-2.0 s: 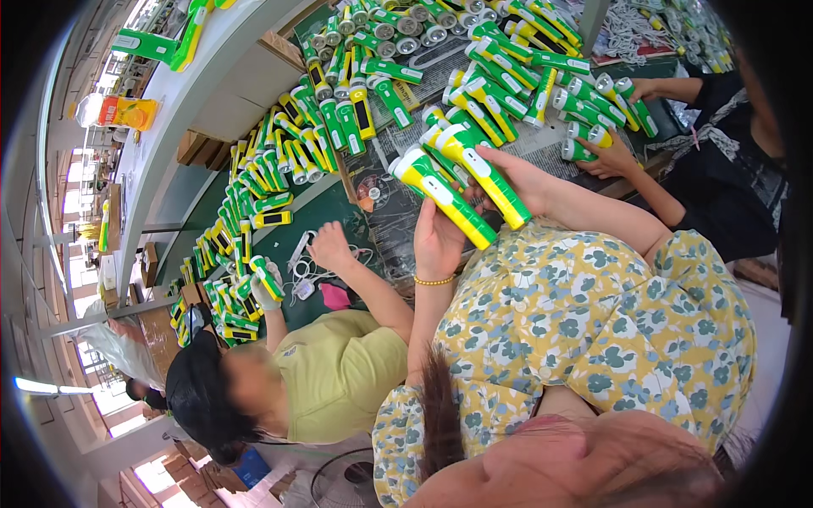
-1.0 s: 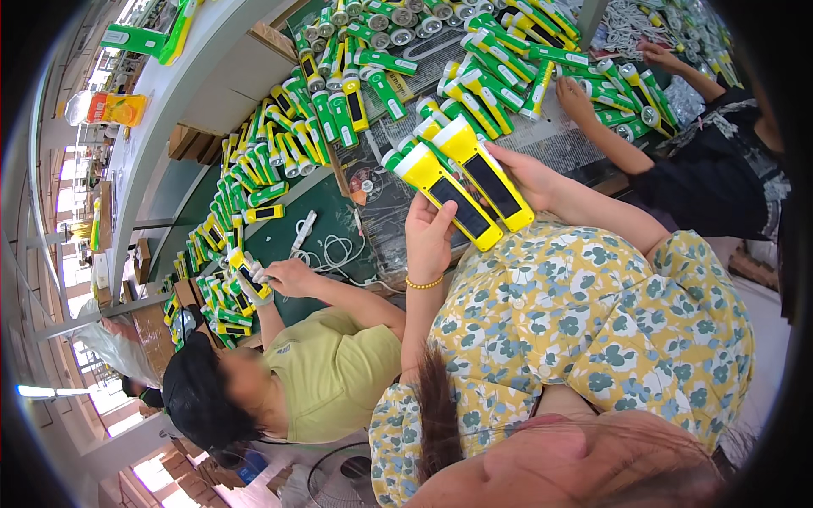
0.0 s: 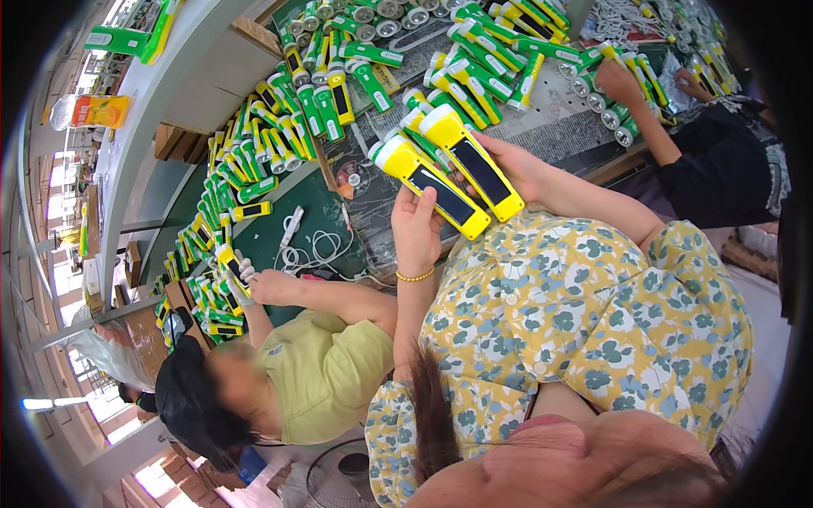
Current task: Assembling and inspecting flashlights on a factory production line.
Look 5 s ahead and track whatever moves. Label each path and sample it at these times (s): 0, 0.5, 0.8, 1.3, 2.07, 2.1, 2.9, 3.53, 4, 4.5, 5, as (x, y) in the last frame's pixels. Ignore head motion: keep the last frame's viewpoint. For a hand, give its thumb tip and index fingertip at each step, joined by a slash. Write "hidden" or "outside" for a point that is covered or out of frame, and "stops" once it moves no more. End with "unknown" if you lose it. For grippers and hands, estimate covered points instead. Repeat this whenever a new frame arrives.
green and yellow flashlight: (432, 187) (429, 186) (427, 186) (421, 197) (459, 153) (460, 155) (522, 138) (525, 153) stops
green and yellow flashlight: (473, 164) (472, 160) (471, 161) (517, 92) (492, 175) (494, 172) (515, 159) (516, 171) stops
green and yellow flashlight: (526, 80) (526, 80) (526, 80) (526, 80) (526, 80) (526, 80) (526, 80) (513, 84) (514, 68) (482, 6) (489, 12)
green and yellow flashlight: (547, 48) (547, 48) (547, 48) (547, 48) (547, 48) (547, 48) (547, 48) (547, 48) (547, 48) (547, 48) (533, 56)
left hand: (428, 189)/(428, 170) (423, 188)/(425, 169) (428, 191)/(422, 169) (451, 202)/(418, 173) (450, 175)/(448, 151) (450, 175)/(449, 152) (429, 196)/(418, 176) (407, 217)/(397, 204) (403, 225)/(395, 214) (403, 225)/(396, 214) (409, 217)/(402, 204)
right hand: (474, 134)/(450, 153) (475, 131)/(452, 149) (477, 132)/(454, 150) (520, 107)/(507, 83) (484, 212)/(463, 177) (484, 209)/(465, 175) (498, 179)/(501, 142) (510, 120)/(502, 94) (514, 89)/(513, 67) (482, 19)/(490, 2) (549, 75)/(548, 56)

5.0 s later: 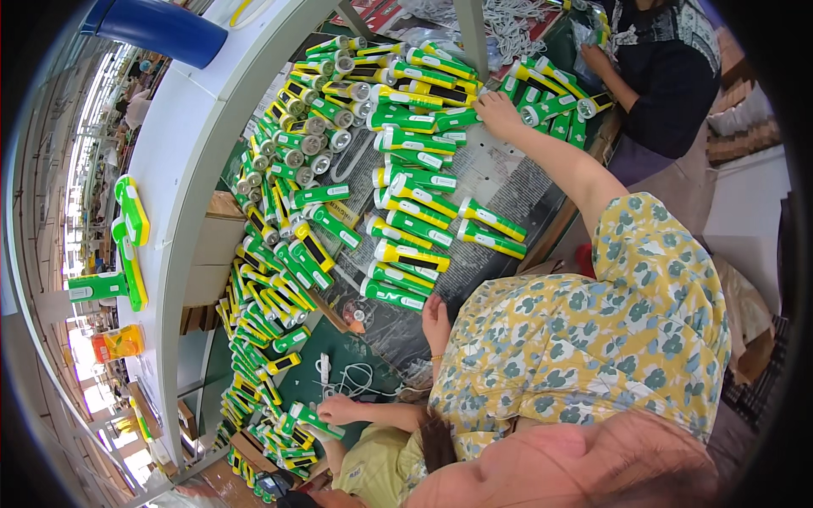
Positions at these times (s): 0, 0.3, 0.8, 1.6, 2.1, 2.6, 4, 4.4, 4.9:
green and yellow flashlight: (460, 118) (467, 116) (421, 106) (434, 115) (415, 115) (415, 115) hidden hidden hidden
green and yellow flashlight: hidden hidden hidden (324, 259) (324, 259) (324, 259) (312, 293) (381, 358) (423, 368)
green and yellow flashlight: (320, 194) (320, 194) (320, 194) (320, 194) (320, 194) (320, 194) (352, 248) (425, 285) (441, 313)
left hand: (440, 304)/(430, 295) (434, 319)/(423, 312) (425, 320)/(414, 315) (343, 341)/(337, 336) (300, 344)/(290, 334) (430, 335)/(419, 331) (344, 283)/(335, 279) (375, 335)/(388, 313) (402, 331)/(419, 311)
right hand: (486, 118)/(476, 103) (498, 123)/(487, 103) (440, 125)/(445, 106) (442, 146)/(471, 124) (430, 145)/(454, 125) (464, 165)/(477, 150) (395, 260)/(390, 237) (430, 260)/(428, 281) (427, 275)/(428, 295)

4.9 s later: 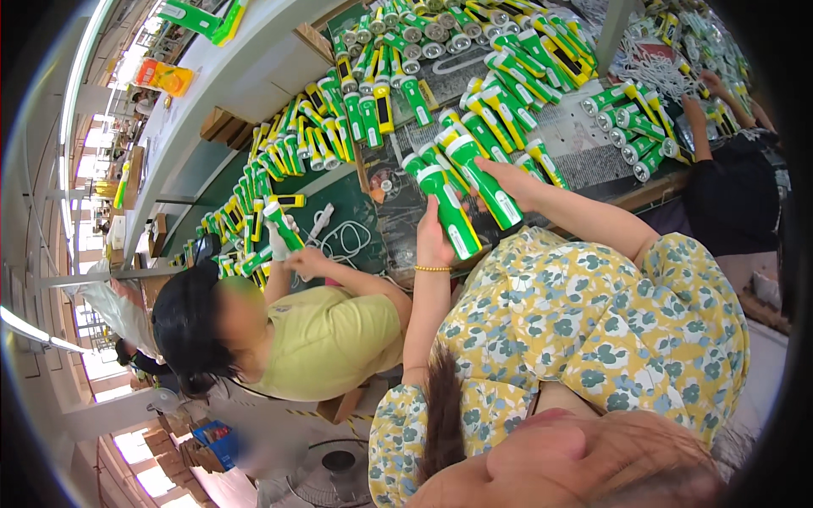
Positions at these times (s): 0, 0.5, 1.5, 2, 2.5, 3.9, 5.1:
green and yellow flashlight: (447, 212) (459, 214) (458, 208) (461, 202) (463, 202) (461, 188) (492, 215)
green and yellow flashlight: (483, 182) (492, 188) (492, 190) (491, 189) (499, 192) (508, 187) (524, 198)
left hand: (428, 196)/(450, 190) (444, 200)/(469, 195) (441, 196)/(464, 185) (439, 195)/(466, 181) (448, 202)/(465, 187) (473, 211)/(474, 192) (508, 223)/(501, 212)
right hand: (478, 160)/(468, 178) (490, 163)/(474, 185) (494, 172)/(481, 184) (491, 184)/(487, 181) (503, 175)/(487, 186) (517, 169)/(494, 180) (524, 172)/(525, 158)

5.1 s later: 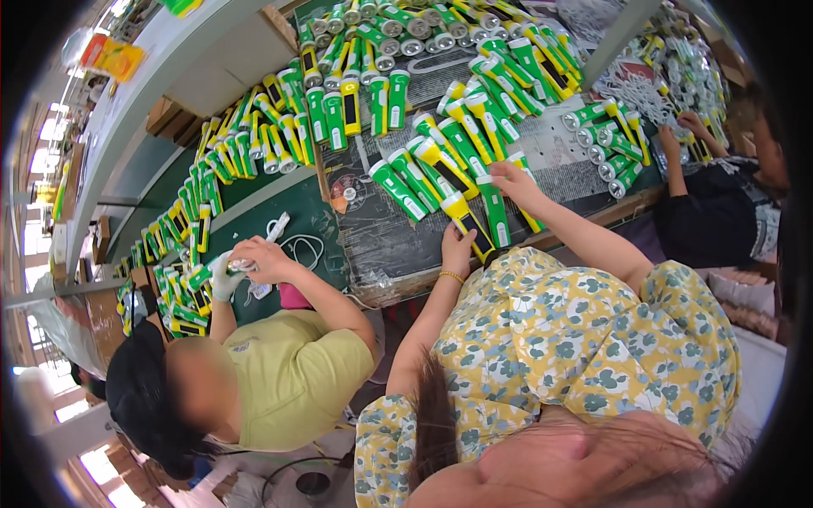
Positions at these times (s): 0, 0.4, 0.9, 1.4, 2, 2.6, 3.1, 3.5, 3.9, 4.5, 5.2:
green and yellow flashlight: (379, 105) (379, 105) (379, 105) (379, 105) (379, 105) (379, 105) (379, 105) (379, 105) (381, 96) (412, 180) (453, 242)
green and yellow flashlight: (398, 99) (398, 99) (398, 99) (398, 99) (398, 99) (398, 99) (398, 99) (398, 99) (404, 98) (475, 138) (514, 216)
left hand: (473, 230)/(465, 218) (474, 223)/(469, 213) (411, 203)/(402, 194) (379, 241)/(340, 232) (389, 237)/(346, 233) (422, 228)/(377, 222) (424, 238)/(380, 231) (402, 193)/(377, 179) (393, 117)/(378, 112) (398, 175)/(416, 165) (422, 217)/(457, 207)
right hand: (494, 179)/(493, 163) (516, 181)/(514, 167) (555, 179)/(554, 173) (546, 186)/(544, 181) (546, 183)/(545, 179) (566, 175)/(567, 168) (569, 181)/(570, 171) (482, 141)/(476, 129) (398, 102)/(416, 80) (474, 104)/(446, 126) (507, 170)/(471, 195)

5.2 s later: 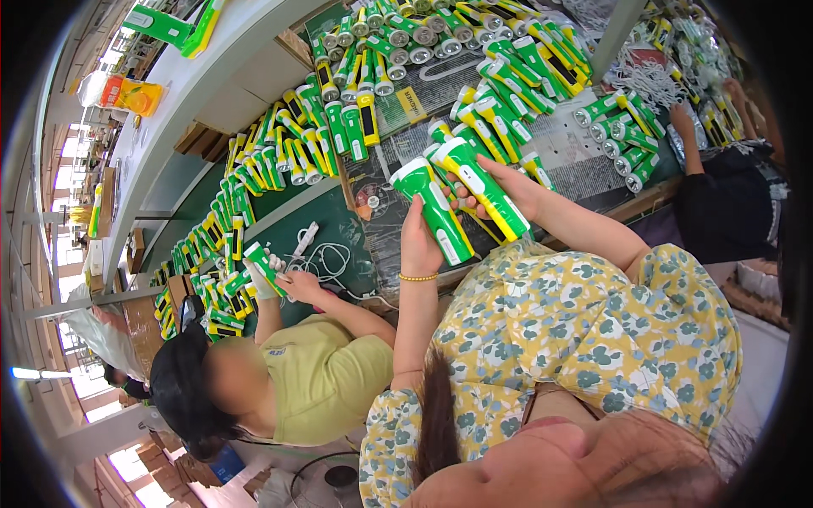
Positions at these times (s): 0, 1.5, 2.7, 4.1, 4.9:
green and yellow flashlight: (433, 211) (443, 223) (451, 211) (479, 188) (483, 180)
green and yellow flashlight: (483, 188) (480, 195) (497, 191) (499, 175) (498, 171)
left hand: (414, 197)/(443, 189) (414, 206)/(446, 183) (421, 211)/(454, 199) (466, 206)/(449, 181) (461, 197)/(454, 180)
right hand: (479, 154)/(451, 177) (487, 177)/(465, 171) (496, 171)/(473, 183) (498, 156)/(474, 164) (497, 152)/(473, 163)

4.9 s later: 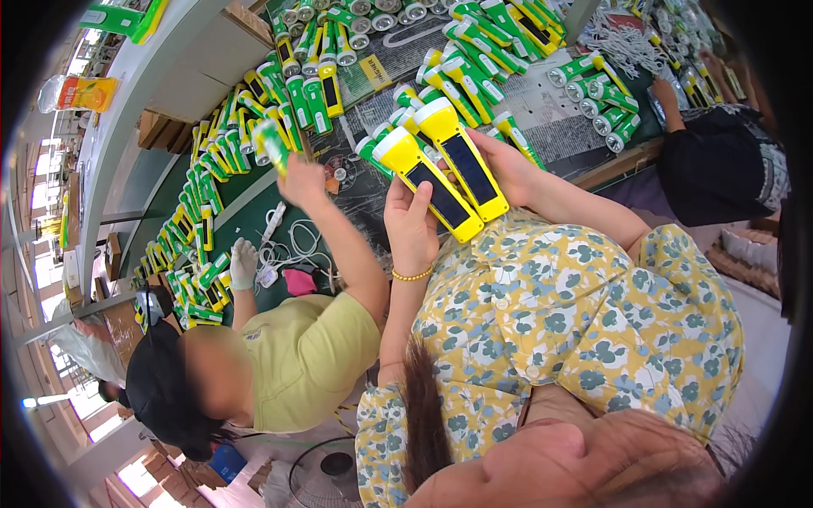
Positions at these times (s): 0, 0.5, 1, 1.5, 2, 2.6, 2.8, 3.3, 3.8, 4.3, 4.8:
green and yellow flashlight: (428, 184) (432, 180) (444, 187) (433, 184) (435, 213) stops
green and yellow flashlight: (462, 160) (555, 104) (515, 153) (501, 144) (533, 174) (533, 174) (533, 174) hidden hidden hidden hidden
green and yellow flashlight: hidden (395, 72) (395, 72) (395, 72) (395, 72) (395, 58) (360, 54) (461, 156) (467, 166) (451, 165) (465, 152)
green and yellow flashlight: (318, 105) (318, 105) (318, 105) (318, 105) (318, 105) (334, 101) (322, 112) (357, 182) (371, 198) (387, 195) (400, 188)
left hand: (425, 182)/(418, 163) (420, 188)/(397, 170) (426, 188)/(416, 183) (435, 206)/(425, 197) (388, 187)/(381, 180) (352, 127)/(327, 121) (351, 136)/(329, 136) (345, 193)/(380, 162) (350, 200)/(385, 175) (366, 193)/(396, 172) (373, 186)/(403, 166)
right hand: (469, 130)/(440, 143) (588, 82)/(523, 50) (490, 157)/(504, 137) (495, 174)/(511, 128) (445, 108)/(438, 87) (409, 99)/(414, 88) (415, 102)/(421, 94) (474, 134)/(451, 153) (463, 143)/(445, 136) (454, 138)/(436, 127) (455, 133)/(440, 135)

